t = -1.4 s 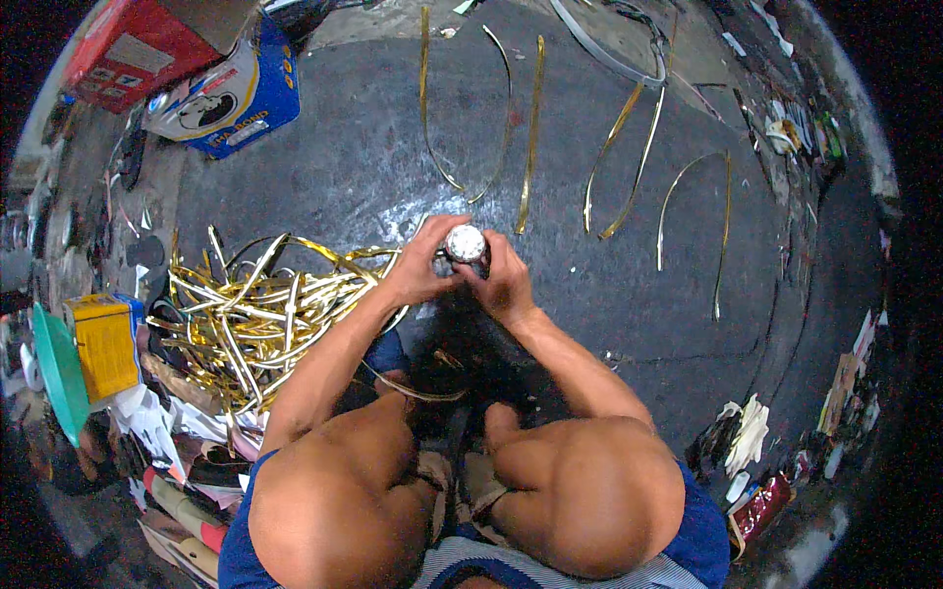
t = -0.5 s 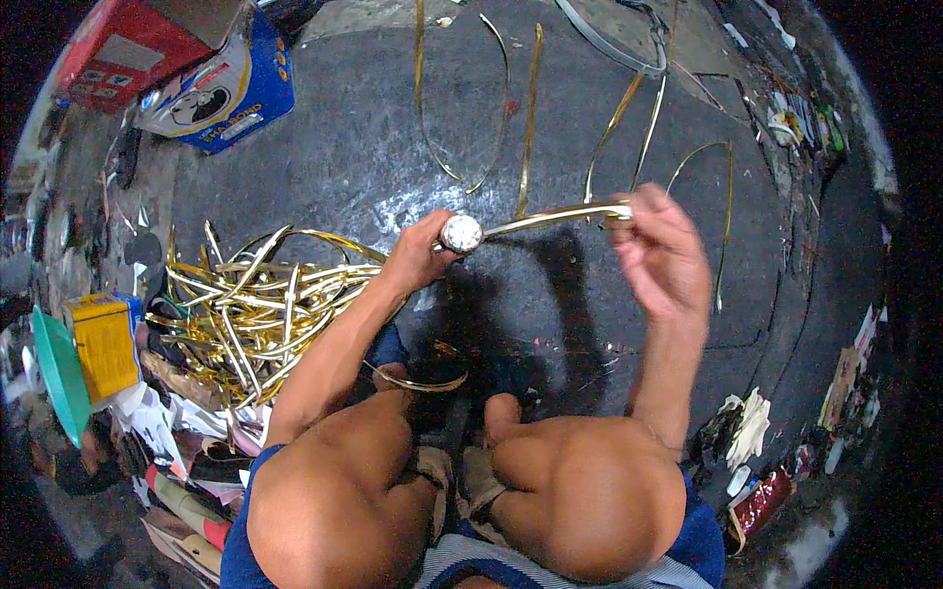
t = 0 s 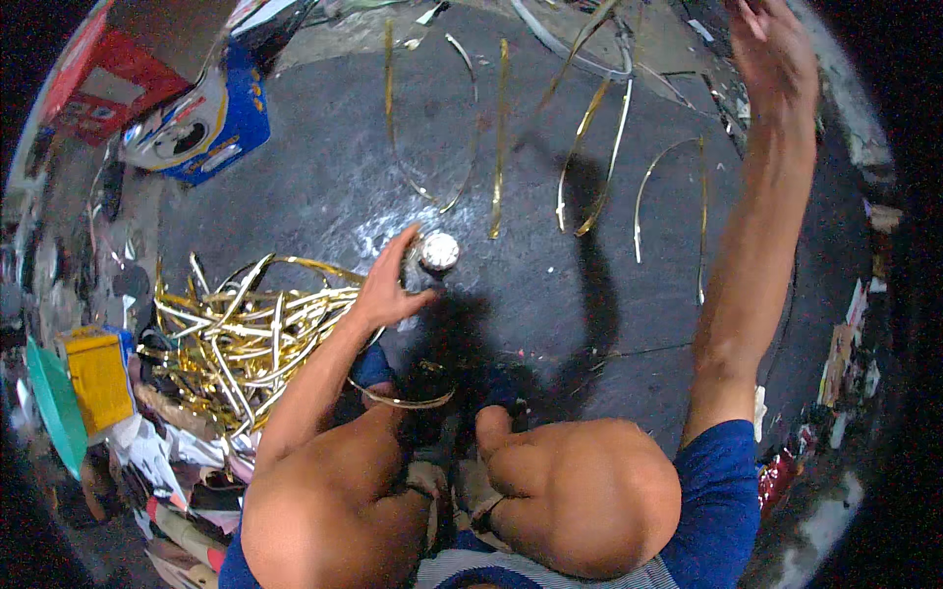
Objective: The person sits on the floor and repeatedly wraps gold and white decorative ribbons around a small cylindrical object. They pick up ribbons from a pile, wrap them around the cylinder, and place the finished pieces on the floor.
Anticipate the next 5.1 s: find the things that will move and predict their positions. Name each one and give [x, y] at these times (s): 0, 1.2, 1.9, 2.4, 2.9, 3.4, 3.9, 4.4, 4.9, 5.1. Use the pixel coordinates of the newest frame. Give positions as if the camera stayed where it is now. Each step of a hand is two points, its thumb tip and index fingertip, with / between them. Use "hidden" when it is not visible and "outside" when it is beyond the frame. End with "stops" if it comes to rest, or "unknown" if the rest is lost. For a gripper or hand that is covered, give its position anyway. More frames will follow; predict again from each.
small cylindrical bottle with white end: [438, 252] [491, 219] [459, 241] [438, 254] [427, 254] [440, 254] [440, 251] [436, 250] [496, 234] [494, 242]
gold and white ribbon: [578, 47] [538, 127] stops
gold and white ribbon: hidden [379, 315] [339, 280] [345, 268] [475, 246] [658, 34] [650, 144] [635, 151] stops
gold and white ribbon: hidden hidden hidden hidden hidden hidden [383, 283] [366, 285] [415, 297] [416, 306]
left hand: [434, 286]/[422, 235] [399, 285]/[408, 268] [410, 263]/[412, 264] [433, 275]/[432, 239] [427, 270]/[423, 244] [426, 275]/[416, 237] [381, 278]/[372, 270] [353, 296]/[351, 291] [412, 309]/[417, 294] [407, 286]/[408, 278]
right hand: outside [476, 221]/[493, 208] [447, 254]/[470, 224] [456, 266]/[459, 239] [492, 236]/[504, 220] [794, 60]/[797, 57] [666, 207]/[671, 202] [432, 271]/[443, 232] [479, 245]/[502, 215] [482, 250]/[505, 221]

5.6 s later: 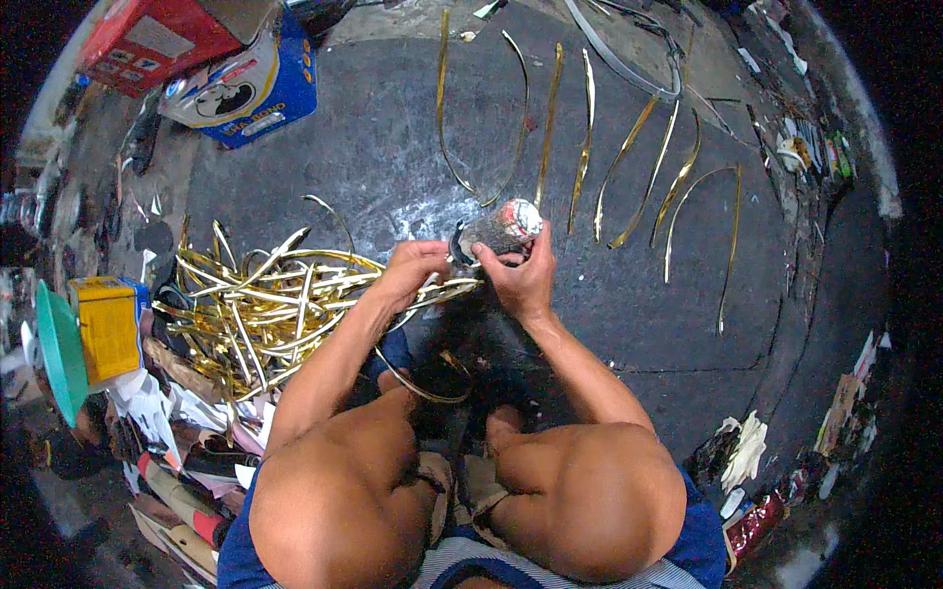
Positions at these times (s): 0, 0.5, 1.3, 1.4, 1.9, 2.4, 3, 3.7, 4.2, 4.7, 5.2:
small cylindrical bottle with white end: [501, 230] [528, 236] [481, 247] [478, 248] [477, 247] [487, 250] [487, 250] [519, 208] [548, 234] [482, 242] [479, 250]
gold and white ribbon: [405, 302] [377, 273] [381, 266] [375, 268] [562, 201] [508, 15] [359, 120] stops
gold and white ribbon: hidden hidden hidden hidden hidden hidden hidden [418, 301] [421, 301] [414, 306] [392, 282]
left hand: [447, 267]/[460, 256] [450, 251]/[452, 253] [472, 261]/[478, 232] [470, 261]/[477, 233] [471, 258]/[476, 234] [443, 285]/[448, 267] [441, 284]/[441, 282] [437, 261]/[448, 247] [448, 264]/[453, 259] [453, 256]/[457, 233] [480, 265]/[480, 235]
right hand: [481, 242]/[520, 216] [506, 248]/[538, 225] [504, 245]/[510, 236] [500, 243]/[507, 235] [700, 144]/[687, 124] unknown

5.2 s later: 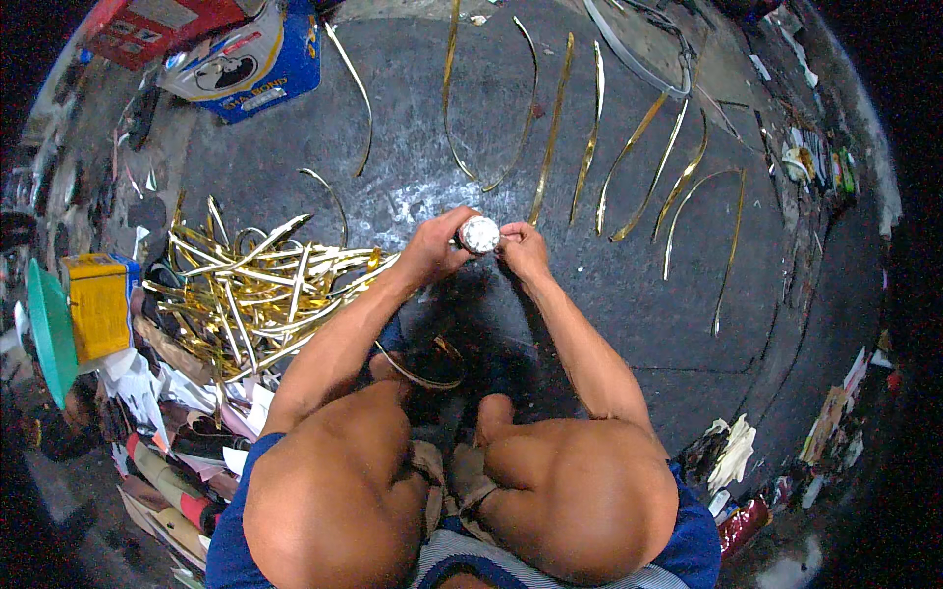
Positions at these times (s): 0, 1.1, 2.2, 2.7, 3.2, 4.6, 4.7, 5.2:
small cylindrical bottle with white end: [477, 236] [487, 237] [487, 203] [523, 212] [473, 235] [481, 237] stops
gold and white ribbon: [386, 265] hidden [401, 97] stops
gold and white ribbon: hidden [379, 268] [412, 286] [409, 291] [379, 268] [481, 55] [490, 39] [487, 98]
left hand: [477, 251]/[480, 221] [436, 246]/[428, 232] [440, 250]/[455, 226] [446, 241]/[446, 240] [478, 261]/[478, 215] [482, 307]/[470, 279] [476, 336]/[471, 319] [466, 366]/[456, 350]
right hand: [497, 237]/[504, 230] outside [476, 213]/[509, 187] [505, 226]/[538, 199] [483, 253]/[491, 222] outside outside [506, 217]/[501, 193]

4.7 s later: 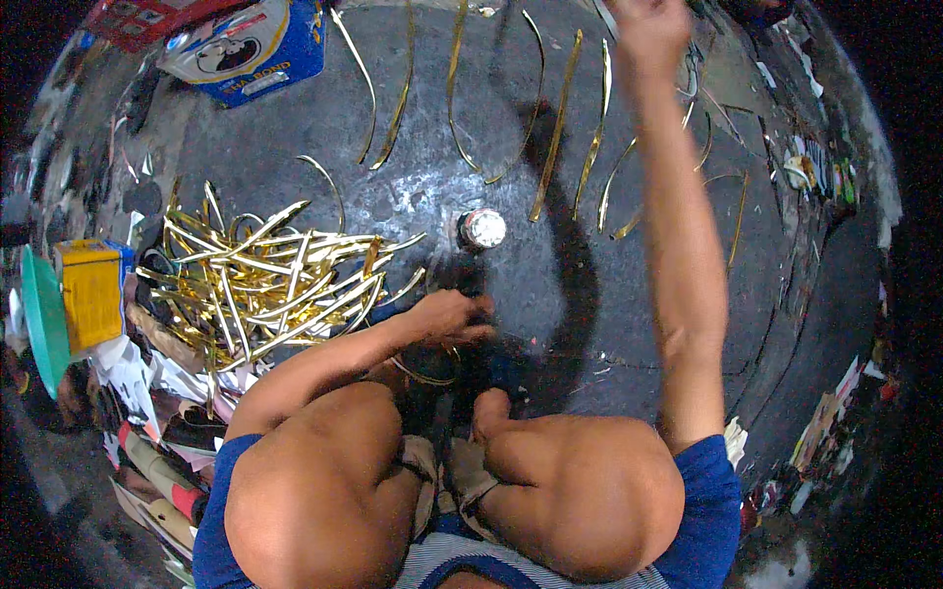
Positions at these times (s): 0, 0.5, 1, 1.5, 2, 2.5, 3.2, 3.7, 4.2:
small cylindrical bottle with white end: [482, 230] [482, 230] [514, 200] [581, 180] [540, 206] [482, 218] stops
gold and white ribbon: [501, 29] [493, 89] stops
gold and white ribbon: [417, 377] [423, 382] [417, 380] [436, 289] [419, 290] [402, 288] [409, 286] [610, 186] [699, 46]
left hand: [474, 329]/[469, 312] [462, 360]/[453, 343] [455, 363]/[457, 351] [470, 239]/[471, 197] [453, 257]/[468, 237] [444, 226]/[447, 223] [477, 239]/[478, 208] [474, 236]/[472, 203] [461, 254]/[456, 209]
right hand: outside [508, 210]/[504, 186] [493, 215]/[515, 195] [572, 186]/[588, 173] [520, 223]/[552, 196] [473, 237]/[499, 208] [500, 226]/[507, 215] [745, 155]/[749, 129] unknown

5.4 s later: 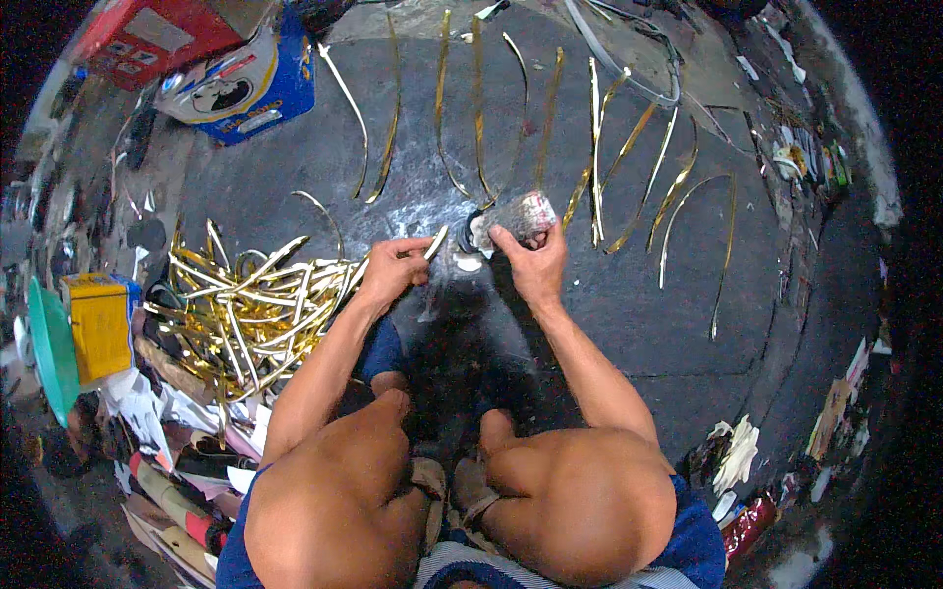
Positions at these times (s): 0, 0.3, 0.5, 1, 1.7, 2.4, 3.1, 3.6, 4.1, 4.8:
small cylindrical bottle with white end: [513, 221] [506, 224] [544, 233] [480, 251] [478, 262] [480, 257] [480, 257] [506, 215] [552, 231] [479, 254]
gold and white ribbon: [405, 280] [413, 299] [384, 327] [385, 276] [513, 246] [606, 32] [568, 118] stops
gold and white ribbon: hidden hidden hidden hidden hidden hidden [348, 211] [389, 299] [386, 311] [375, 276]
left hand: [427, 264]/[437, 244] [435, 283]/[452, 261] [448, 271]/[455, 262] [467, 268]/[473, 228] [476, 273]/[478, 247] [431, 246]/[423, 207] [349, 201]/[350, 198] [430, 258]/[444, 234] [449, 262]/[452, 261] [478, 272]/[480, 237]
right hand: [494, 230]/[522, 210] [486, 239]/[519, 216] [526, 239]/[558, 228] [475, 268]/[492, 235] [576, 229]/[582, 206] unknown

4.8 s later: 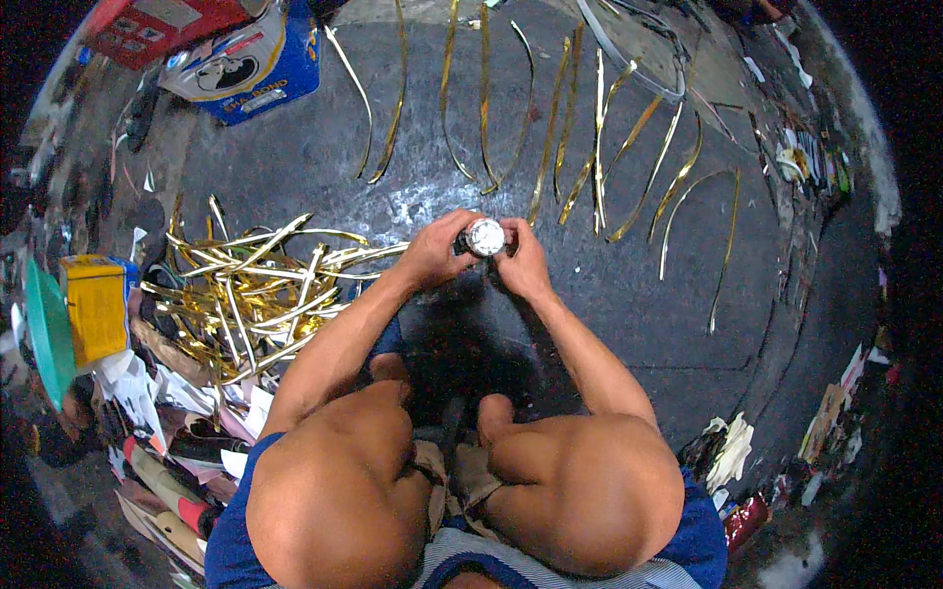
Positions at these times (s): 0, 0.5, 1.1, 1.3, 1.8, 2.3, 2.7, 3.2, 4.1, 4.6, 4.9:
small cylindrical bottle with white end: [483, 237] [479, 237] [501, 239] [501, 239] [501, 239] [489, 222] [486, 199] [548, 223] [488, 229] [486, 229] [494, 230]
gold and white ribbon: [376, 258] [530, 223] [775, 100] [784, 181] [738, 236] stops
gold and white ribbon: hidden hidden hidden hidden [351, 210] [405, 242] [390, 299] [383, 300] [383, 249] [602, 229] [750, 155]
left hand: [481, 256]/[485, 220] [474, 253]/[479, 221] [404, 236]/[421, 197] [331, 233]/[337, 210] [337, 215]/[330, 211] [428, 228]/[431, 209] [441, 244]/[453, 224] [445, 243]/[449, 241] [480, 248]/[483, 215] [476, 245]/[484, 213] [444, 250]/[463, 211]
right hand: [496, 248]/[504, 221] [607, 206]/[618, 190] [859, 193]/[861, 198] [799, 273]/[797, 270] [665, 277]/[665, 273] [471, 242]/[492, 213] [471, 214]/[507, 192] [531, 230]/[565, 218] [497, 234]/[506, 223] [787, 248]/[777, 218] [859, 208]/[858, 197]

